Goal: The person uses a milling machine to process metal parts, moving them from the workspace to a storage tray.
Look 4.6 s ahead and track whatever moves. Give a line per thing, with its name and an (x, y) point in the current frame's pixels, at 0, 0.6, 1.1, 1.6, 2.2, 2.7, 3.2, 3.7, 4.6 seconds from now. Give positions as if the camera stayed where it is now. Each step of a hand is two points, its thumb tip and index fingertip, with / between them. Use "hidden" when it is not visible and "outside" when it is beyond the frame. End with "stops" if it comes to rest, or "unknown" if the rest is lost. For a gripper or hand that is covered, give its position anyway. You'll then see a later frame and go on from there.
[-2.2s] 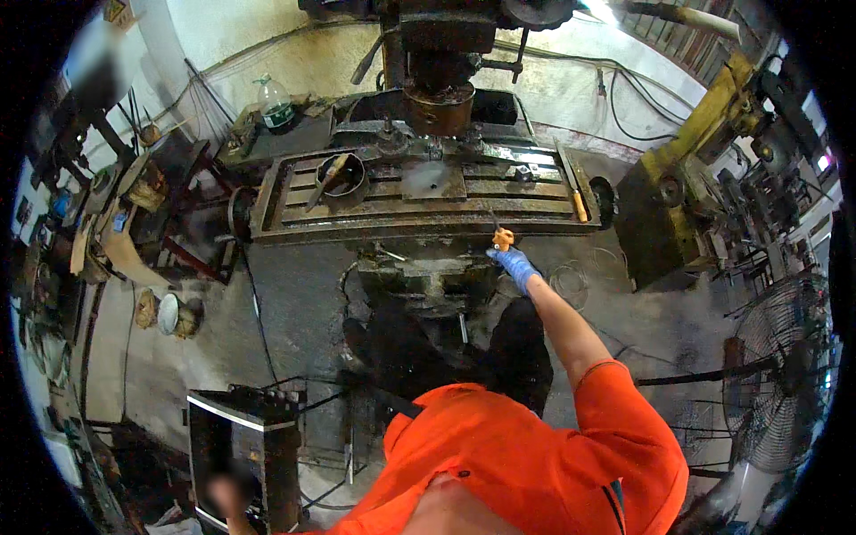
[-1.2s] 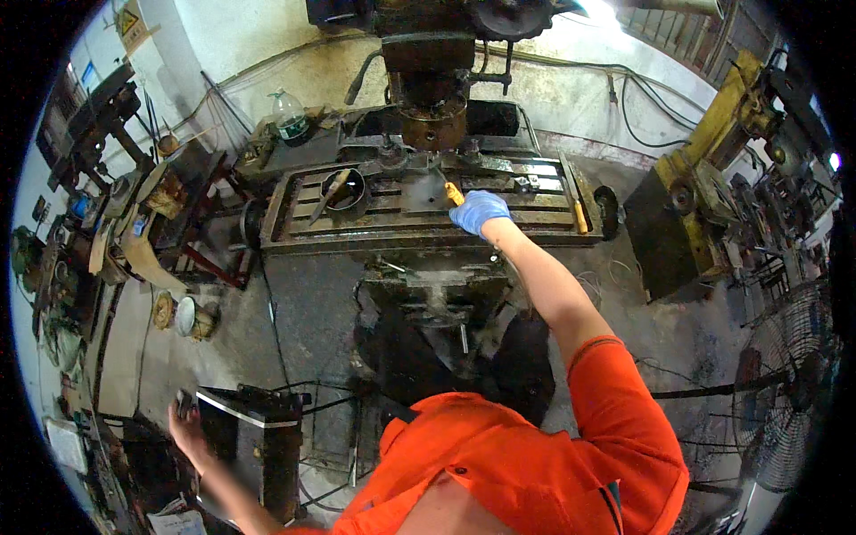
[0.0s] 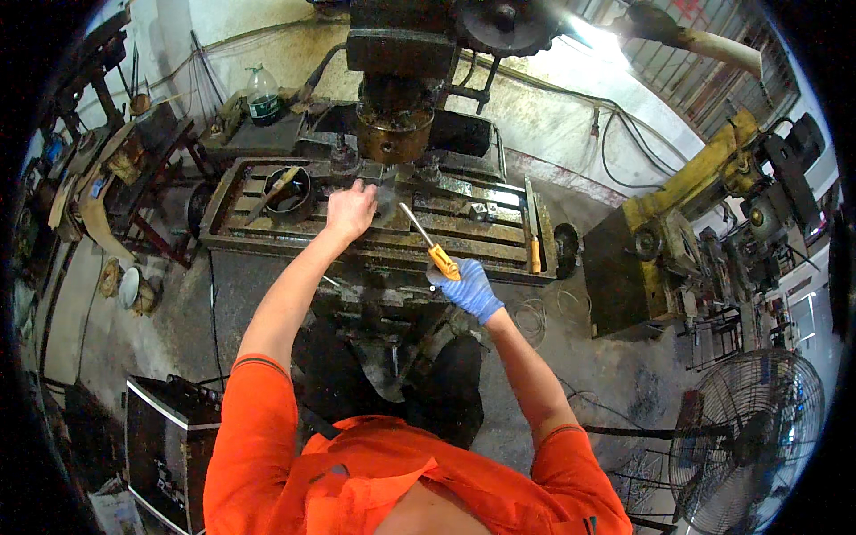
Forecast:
yellow-handled file: (432, 246) (436, 275) stops
long milling machine feed lever: (675, 35) (675, 35) (675, 35) (675, 35) (675, 35) (621, 72) (602, 118) (594, 133) (603, 152)
small metal part: (370, 191) (374, 211) (393, 196) (385, 192) (386, 174) (381, 175) (389, 175) hidden hidden
left hand: (373, 204)/(372, 191) (367, 205)/(363, 197) (392, 210)/(384, 195) (382, 198)/(378, 189) (383, 184)/(374, 171) (383, 183)/(373, 175) (386, 183)/(373, 180) (345, 202)/(340, 183) (159, 468)/(151, 469)
right hand: (430, 275)/(437, 271) (450, 298)/(458, 292) (492, 336)/(494, 333) (509, 350)/(509, 349) (590, 277)/(592, 268) (740, 137)/(724, 118) (690, 215)/(661, 194) (655, 211)/(639, 194) (624, 199)/(640, 196)

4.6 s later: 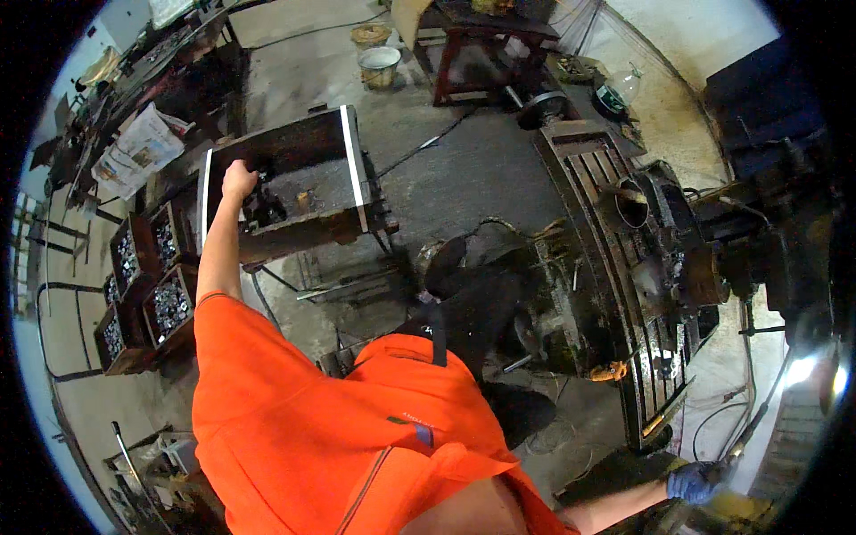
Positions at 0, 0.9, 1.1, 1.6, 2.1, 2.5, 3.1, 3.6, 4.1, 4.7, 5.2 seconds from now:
yellow-handled file: (614, 370) (614, 370) (614, 370) (614, 370) (614, 370) (635, 376) (500, 229) (658, 326) (615, 341) (619, 359) (624, 368)
long milling machine feed lever: (749, 431) (766, 430) (774, 429) hidden hidden hidden hidden hidden hidden hidden hidden
small metal part: hidden hidden hidden (293, 113) (412, 82) (476, 129) (489, 175) (511, 182) (600, 273) (653, 270) (664, 281)
left hand: (254, 174)/(246, 164) (283, 182)/(278, 170) (283, 184)/(278, 172) (293, 105)/(294, 108) (409, 74)/(418, 78) (465, 113)/(470, 117) (484, 157)/(486, 162) (517, 167)/(515, 171) (610, 270)/(608, 268) (645, 271)/(649, 267) (657, 284)/(662, 276)
right hand: (722, 462)/(727, 470) (735, 498)/(740, 480) (742, 500)/(749, 481) unknown

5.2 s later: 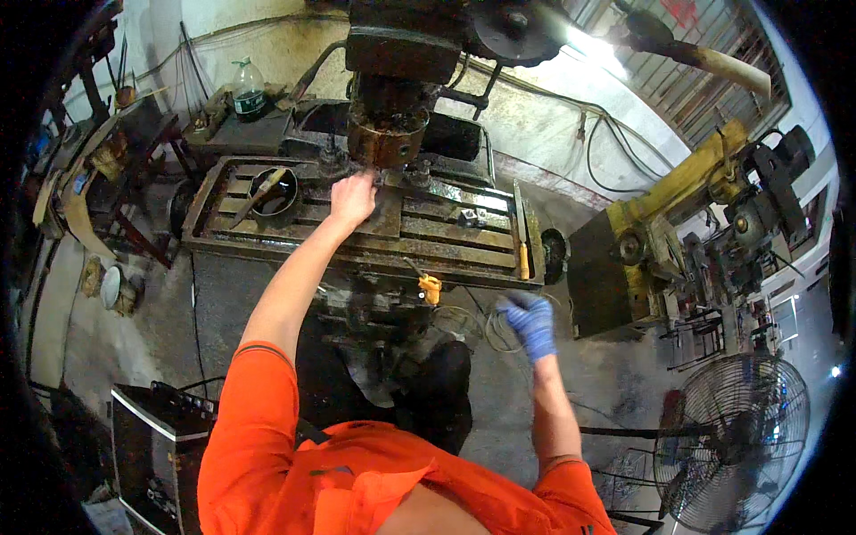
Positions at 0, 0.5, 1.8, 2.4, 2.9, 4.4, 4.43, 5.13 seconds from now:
wooden-handled oil brush: (258, 197) (258, 197) (252, 195) (350, 180) (355, 189) (358, 196) (358, 197) (353, 185)
long milling machine feed lever: (682, 52) (677, 70) (603, 125) (604, 132) (594, 144) (604, 125) (603, 124) (692, 92)
left hand: (374, 189)/(369, 180) (368, 185)/(355, 179) (238, 209)/(242, 193) (344, 184)/(344, 178) (339, 197)/(341, 192) (341, 208)/(343, 204) (342, 208)/(343, 204) (337, 196)/(337, 188)
right hand: (502, 301)/(507, 292) (769, 122)/(752, 90) (676, 225)/(652, 210) (676, 235)/(649, 216) (649, 239)/(627, 238) (681, 213)/(670, 193) (684, 210)/(672, 191) (769, 106)/(742, 82)

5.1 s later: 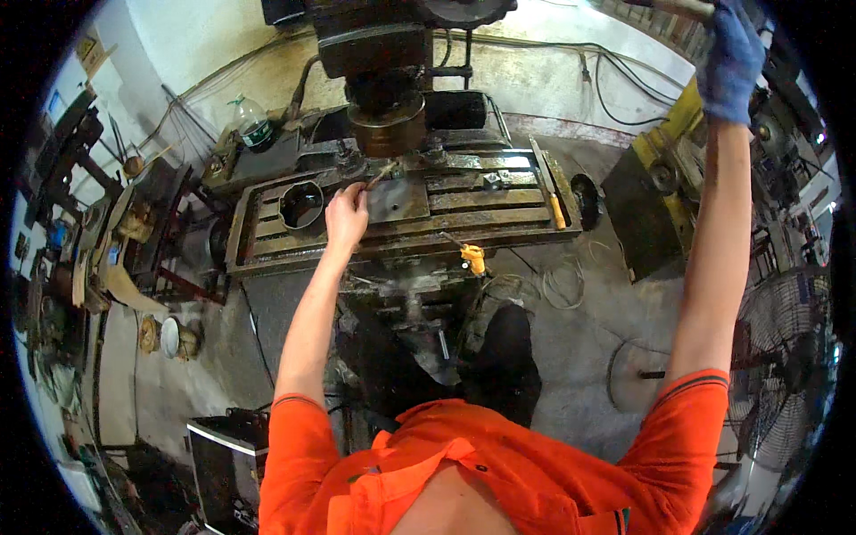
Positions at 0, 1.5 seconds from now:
yellow-handled file: (467, 251) (411, 180)
wooden-handled oil brush: (376, 179) (297, 204)
long milling machine feed lever: (662, 3) outside
left hand: (364, 194)/(362, 186) (258, 301)/(252, 287)

